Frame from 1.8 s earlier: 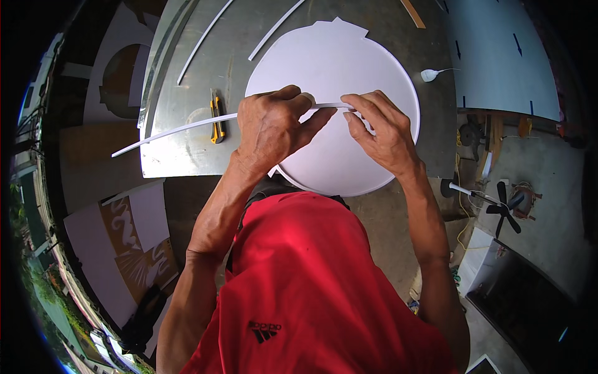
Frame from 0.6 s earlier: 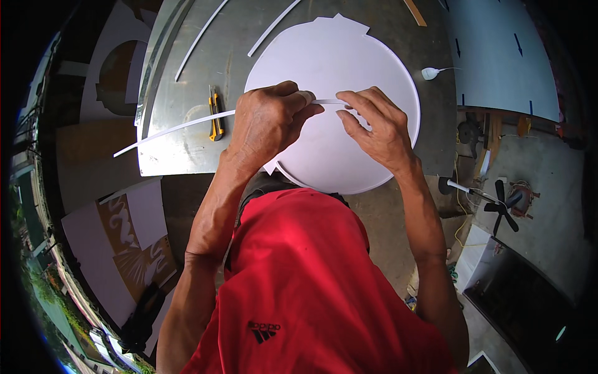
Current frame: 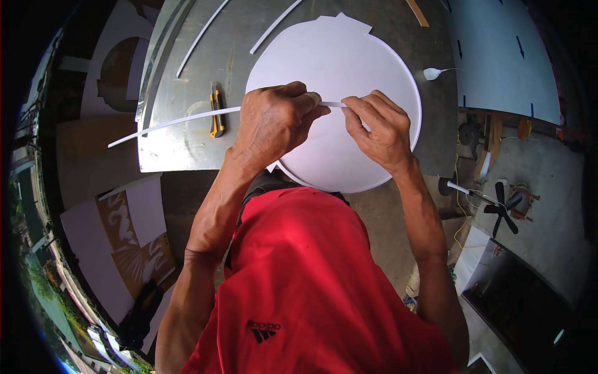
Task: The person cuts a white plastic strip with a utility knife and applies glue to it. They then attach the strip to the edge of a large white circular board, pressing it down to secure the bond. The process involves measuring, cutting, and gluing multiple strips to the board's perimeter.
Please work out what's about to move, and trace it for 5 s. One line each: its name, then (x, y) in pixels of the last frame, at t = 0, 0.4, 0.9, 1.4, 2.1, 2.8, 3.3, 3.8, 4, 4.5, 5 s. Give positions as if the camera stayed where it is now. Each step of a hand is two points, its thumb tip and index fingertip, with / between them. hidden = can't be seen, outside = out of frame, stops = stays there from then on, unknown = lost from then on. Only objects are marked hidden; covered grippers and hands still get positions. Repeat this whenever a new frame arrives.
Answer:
left hand: (323, 110)/(313, 101) (325, 108)/(312, 103) (327, 110)/(315, 102) (326, 108)/(315, 102) (325, 111)/(313, 105) (313, 115)/(304, 110) (314, 114)/(306, 108) (317, 108)/(303, 109) (313, 108)/(303, 104) (309, 107)/(301, 106) (309, 105)/(297, 104)
right hand: (349, 107)/(348, 99) (349, 110)/(348, 96) (349, 108)/(346, 98) (347, 108)/(346, 99) (343, 109)/(342, 102) (345, 113)/(341, 106) (342, 113)/(342, 107) (343, 109)/(343, 102) (341, 108)/(341, 99) (336, 105)/(334, 98) (334, 103)/(334, 96)

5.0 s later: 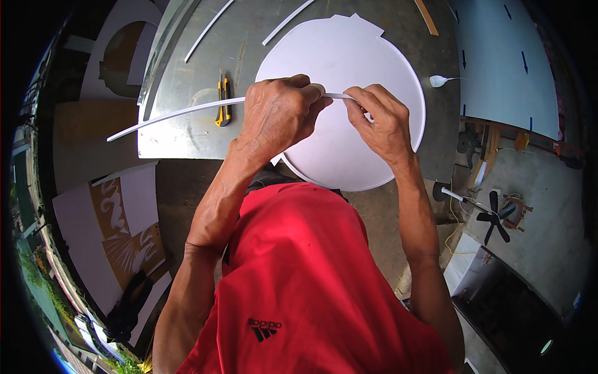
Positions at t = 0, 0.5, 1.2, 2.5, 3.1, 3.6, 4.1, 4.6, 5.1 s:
long white plastic strip: (239, 100) (239, 97) (238, 96) (242, 101) (247, 116) (238, 133) (251, 178) (306, 79) (311, 30)
left hand: (327, 100)/(314, 98) (327, 98)/(314, 98) (325, 95)/(313, 95) (328, 99)/(319, 93) (329, 103)/(320, 97) (320, 105)/(314, 93) (336, 122)/(331, 110) (309, 85)/(301, 81) (309, 37)/(306, 40)
right hand: (350, 100)/(352, 93) (353, 98)/(354, 92) (348, 96)/(346, 86) (347, 99)/(344, 91) (343, 102)/(344, 94) (356, 104)/(359, 92) (363, 108)/(361, 99) (403, 110)/(409, 102) (407, 130)/(411, 118)

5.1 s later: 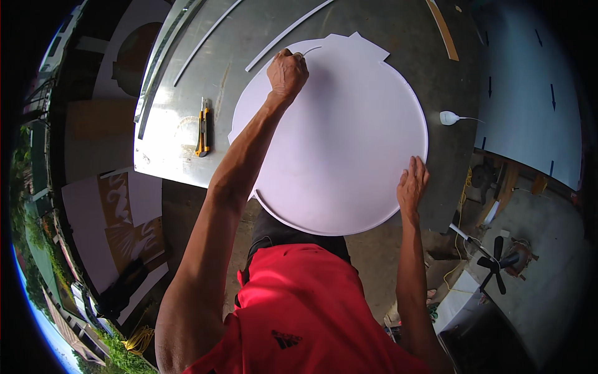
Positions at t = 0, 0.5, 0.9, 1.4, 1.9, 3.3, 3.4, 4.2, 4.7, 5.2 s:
long white plastic strip: (306, 52) (258, 100) (255, 113) (248, 128) (259, 100) (252, 93) (254, 94) (266, 89) stops
left hand: (302, 60)/(299, 63) (305, 63)/(292, 47) (298, 81)/(290, 65) (301, 77)/(299, 66) (298, 76)/(304, 66) (294, 80)/(295, 67) (298, 78)/(298, 66) (310, 71)/(307, 65) stops
right hand: (406, 171)/(413, 158) (392, 96)/(395, 83) (396, 85)/(396, 74) (334, 62)/(333, 53) (331, 62)/(328, 56) (334, 66)/(330, 58) (334, 66)/(330, 58) (335, 69)/(337, 62) stops

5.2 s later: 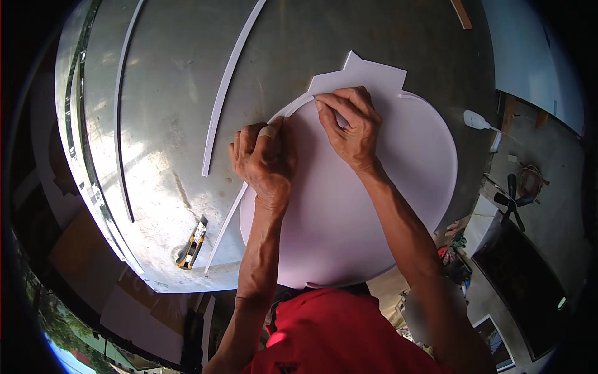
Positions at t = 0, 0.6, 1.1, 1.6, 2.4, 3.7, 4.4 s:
left hand: (286, 124)/(281, 119) (286, 125)/(280, 119) (287, 125)/(280, 119) (287, 127)/(281, 120) (284, 143)/(288, 125) (289, 126)/(285, 122) (300, 133)/(296, 122)
right hand: (322, 104)/(320, 96) (320, 106)/(320, 98) (320, 106)/(319, 98) (319, 106)/(319, 95) (328, 106)/(313, 106) (327, 112)/(318, 97) (316, 114)/(316, 113)

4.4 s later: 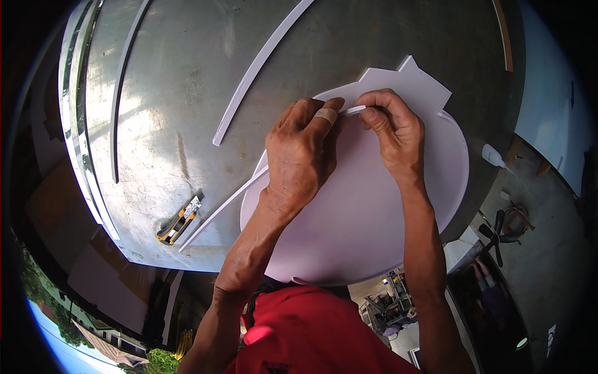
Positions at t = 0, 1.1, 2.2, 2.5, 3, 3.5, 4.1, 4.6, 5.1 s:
long white plastic strip: (263, 171) (263, 155) (269, 155) (268, 154) (267, 152) (265, 150) (265, 150) stops
left hand: (336, 121)/(337, 109) (333, 105)/(335, 98) (338, 104)/(340, 95) (337, 105)/(339, 96) (335, 106)/(339, 94) (334, 104)/(337, 91) (337, 105)/(338, 97) (334, 107)/(338, 94) (326, 109)/(330, 94)
right hand: (361, 107)/(359, 105) (371, 104)/(372, 94) (366, 108)/(365, 88) (368, 109)/(367, 90) (374, 109)/(373, 93) (369, 111)/(368, 91) (368, 114)/(365, 92) (363, 116)/(358, 92) (363, 116)/(360, 91)

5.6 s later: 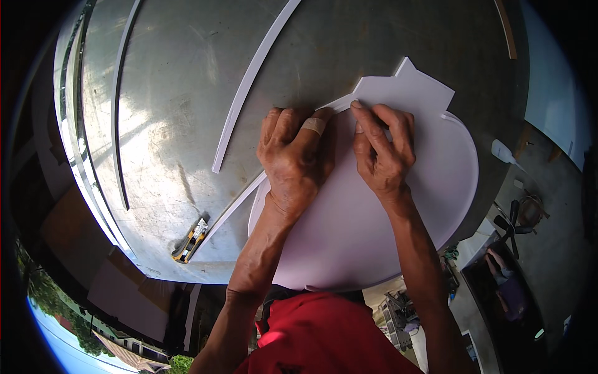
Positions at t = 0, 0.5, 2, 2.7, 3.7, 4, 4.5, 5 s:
long white plastic strip: (262, 177) (263, 175) (252, 176) (252, 174) stops
small glue bottle with thin nozzle: (502, 151) (502, 151) (475, 171) (441, 172) (440, 166) (440, 165) (442, 162) (447, 172)
left hand: (324, 123)/(326, 115) (331, 114)/(319, 102) (328, 95)/(309, 86) (328, 95)/(311, 86) (325, 95)/(307, 82) (325, 94)/(306, 83) (332, 93)/(310, 80) (335, 93)/(311, 80)
right hand: (364, 126)/(356, 102) (361, 124)/(355, 101) (471, 171)/(476, 154) (437, 168)/(438, 146) (439, 160)/(435, 132) (440, 159)/(437, 131) (440, 155)/(439, 132) (449, 166)/(446, 142)

